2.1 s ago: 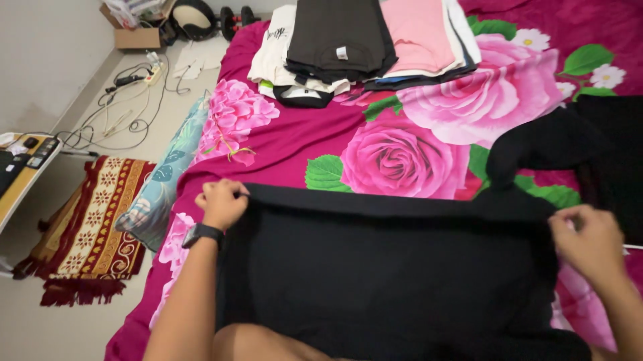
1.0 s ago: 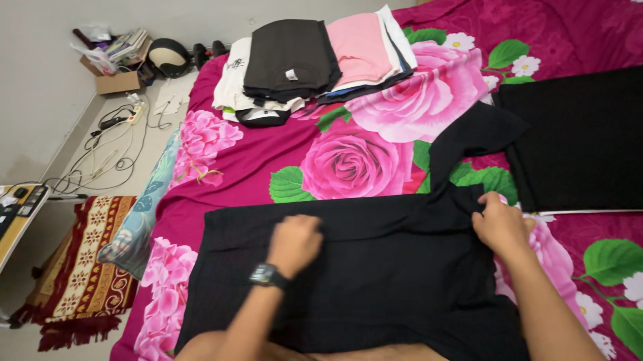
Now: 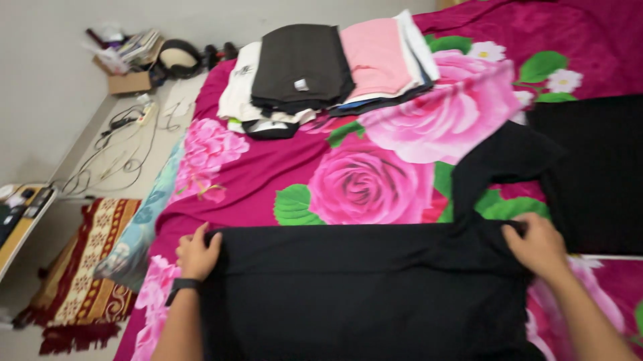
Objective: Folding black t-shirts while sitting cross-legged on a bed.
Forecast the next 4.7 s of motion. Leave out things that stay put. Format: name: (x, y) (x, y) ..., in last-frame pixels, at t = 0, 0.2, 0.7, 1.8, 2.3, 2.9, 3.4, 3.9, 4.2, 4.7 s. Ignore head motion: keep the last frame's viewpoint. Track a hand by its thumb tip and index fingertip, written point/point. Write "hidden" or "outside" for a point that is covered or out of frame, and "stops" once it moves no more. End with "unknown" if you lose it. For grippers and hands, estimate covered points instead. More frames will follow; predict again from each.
black long-sleeved t-shirt: (367, 293) (365, 288) (361, 285) (343, 280) (338, 277) stops
left hand: (219, 237)/(209, 224) (223, 233)/(214, 228) (220, 217)/(216, 214) (305, 303)/(306, 275) (301, 289)/(301, 276) (300, 285)/(300, 275) (299, 284)/(299, 272) stops
right hand: (505, 227)/(519, 219) (507, 225)/(519, 215) (509, 210)/(522, 209) (426, 286)/(434, 256) (425, 285)/(434, 255) (429, 251)/(438, 232) (417, 279)/(423, 256) (414, 274)/(420, 246) (410, 269)/(422, 221) (414, 284)/(414, 252)

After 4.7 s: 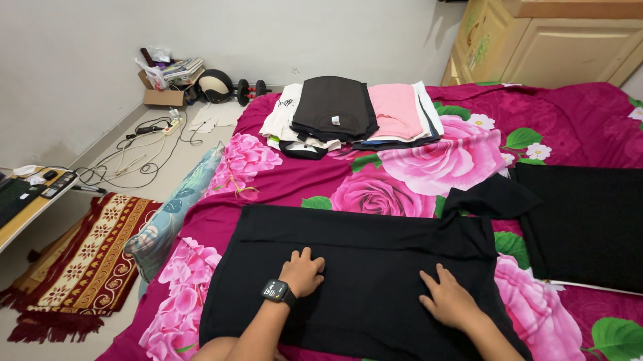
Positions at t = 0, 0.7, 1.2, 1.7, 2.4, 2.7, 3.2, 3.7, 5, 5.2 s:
black long-sleeved t-shirt: (357, 281) (372, 281) (370, 267) (377, 276) (369, 289) stops
left hand: (321, 280)/(319, 270) (365, 253)/(364, 251) (462, 214)/(451, 192) (383, 237)/(397, 228) (370, 259)/(366, 256) (307, 242)/(305, 224) (329, 239)/(326, 219) (383, 245)/(391, 225) (303, 234)/(294, 214) (292, 228)/(284, 211)
right hand: (421, 299)/(422, 271) (428, 284)/(429, 269) (458, 262)/(474, 244) (458, 258)/(466, 255) (487, 235)/(503, 226) (485, 231)/(493, 231) (468, 241)/(467, 227) (420, 257)/(417, 233) (441, 248)/(457, 226) (434, 245)/(450, 226)

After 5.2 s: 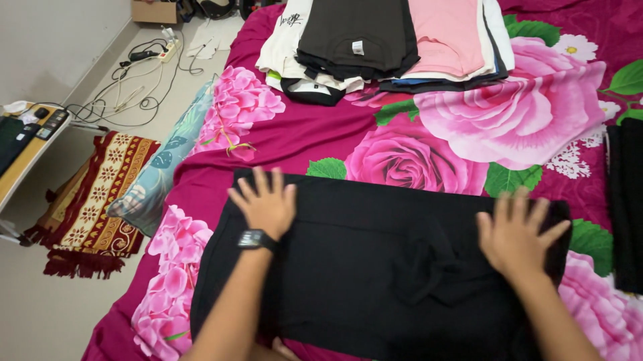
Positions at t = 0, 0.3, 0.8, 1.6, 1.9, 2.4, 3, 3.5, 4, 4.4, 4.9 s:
black long-sleeved t-shirt: (384, 269) (381, 268) (377, 270) (383, 274) (376, 269) (381, 266) (367, 270) stops
left hand: (297, 191)/(285, 170) (314, 195)/(306, 172) (367, 208)/(362, 182) (265, 190)/(249, 173) (419, 232)/(411, 212) (328, 222)/(322, 220) (295, 217)/(300, 211) (317, 230)/(314, 221) (277, 226)/(273, 223) (299, 211)/(287, 206) (287, 211)/(274, 192)
right hand: (476, 217)/(502, 191) (469, 222)/(486, 192) (444, 222)/(460, 194) (475, 239)/(492, 215) (490, 284)/(490, 263) (503, 268)/(502, 242) (497, 247)/(498, 224) (475, 246)/(482, 234) (470, 254)/(470, 239) (539, 233)/(551, 217) (519, 226)/(541, 209)

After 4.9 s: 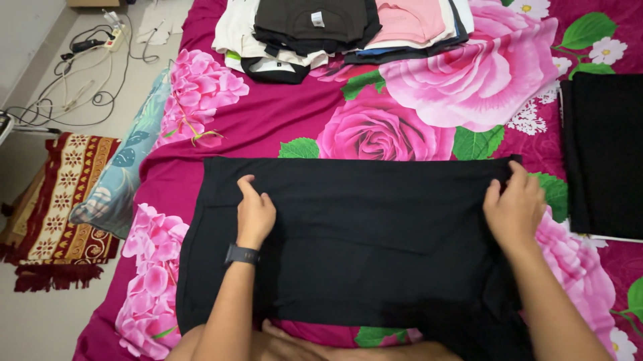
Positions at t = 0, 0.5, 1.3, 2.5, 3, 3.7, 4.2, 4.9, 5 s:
black long-sleeved t-shirt: (354, 241) (358, 238) (352, 241) (348, 242) (344, 243) (348, 245) (352, 243) (367, 239) (367, 241)
left hand: (265, 194)/(250, 176) (266, 194)/(260, 172) (267, 188)/(256, 176) (274, 195)/(271, 180) (307, 212)/(300, 206) (432, 252)/(428, 252) (440, 261)/(450, 271) (290, 193)/(270, 193) (297, 195)/(279, 198)
right hand: (490, 185)/(509, 166) (441, 196)/(461, 170) (492, 177)/(504, 160) (467, 225)/(469, 218) (479, 186)/(483, 171) (483, 174)/(485, 171) (505, 169)/(509, 170) (427, 219)/(439, 183) (425, 221)/(440, 183)

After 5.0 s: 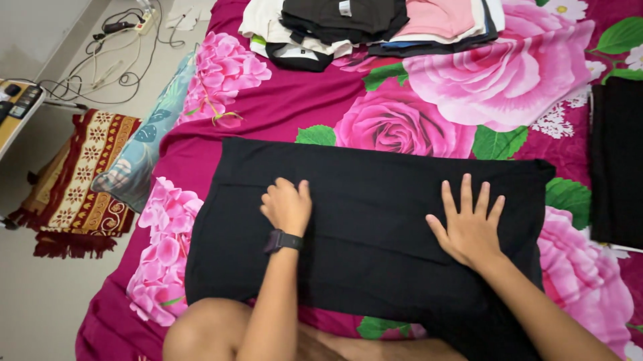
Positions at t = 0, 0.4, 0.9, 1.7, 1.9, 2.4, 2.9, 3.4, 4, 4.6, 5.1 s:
black long-sleeved t-shirt: (369, 234) (357, 234) (361, 237) (363, 232) (365, 232) (361, 233) (359, 235) (362, 233) (355, 232) (367, 235) (370, 238)
left hand: (303, 183)/(286, 185) (299, 180)/(292, 177) (373, 206)/(361, 176) (389, 214)/(393, 187) (390, 216)/(396, 189) (329, 190)/(323, 163) (374, 214)/(374, 183) (363, 202)/(359, 173) (313, 171)/(303, 148) (347, 179)/(343, 153) (338, 183)/(339, 160)
right hand: (429, 219)/(446, 182) (450, 198)/(480, 174) (445, 201)/(473, 172) (391, 227)/(398, 192) (391, 226)/(399, 191) (468, 208)/(488, 177) (427, 219)/(444, 184) (431, 209)/(452, 176) (497, 188)/(514, 179) (450, 190)/(459, 160) (438, 200)/(443, 169)

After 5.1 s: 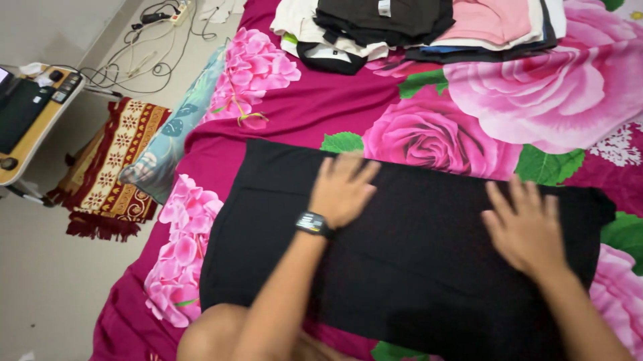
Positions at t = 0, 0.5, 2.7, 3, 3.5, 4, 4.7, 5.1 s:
black long-sleeved t-shirt: (402, 251) (413, 248) (410, 221) (401, 212) (400, 208) (398, 214) (410, 218) (407, 229)
left hand: (372, 188)/(374, 164) (259, 169)/(243, 144) (244, 196)/(227, 186) (239, 211)/(229, 215) (232, 200)/(215, 189) (234, 210)/(223, 197) (227, 212)/(216, 185) (222, 218)/(225, 179)
right hand: (482, 216)/(492, 182) (522, 249)/(545, 212) unknown

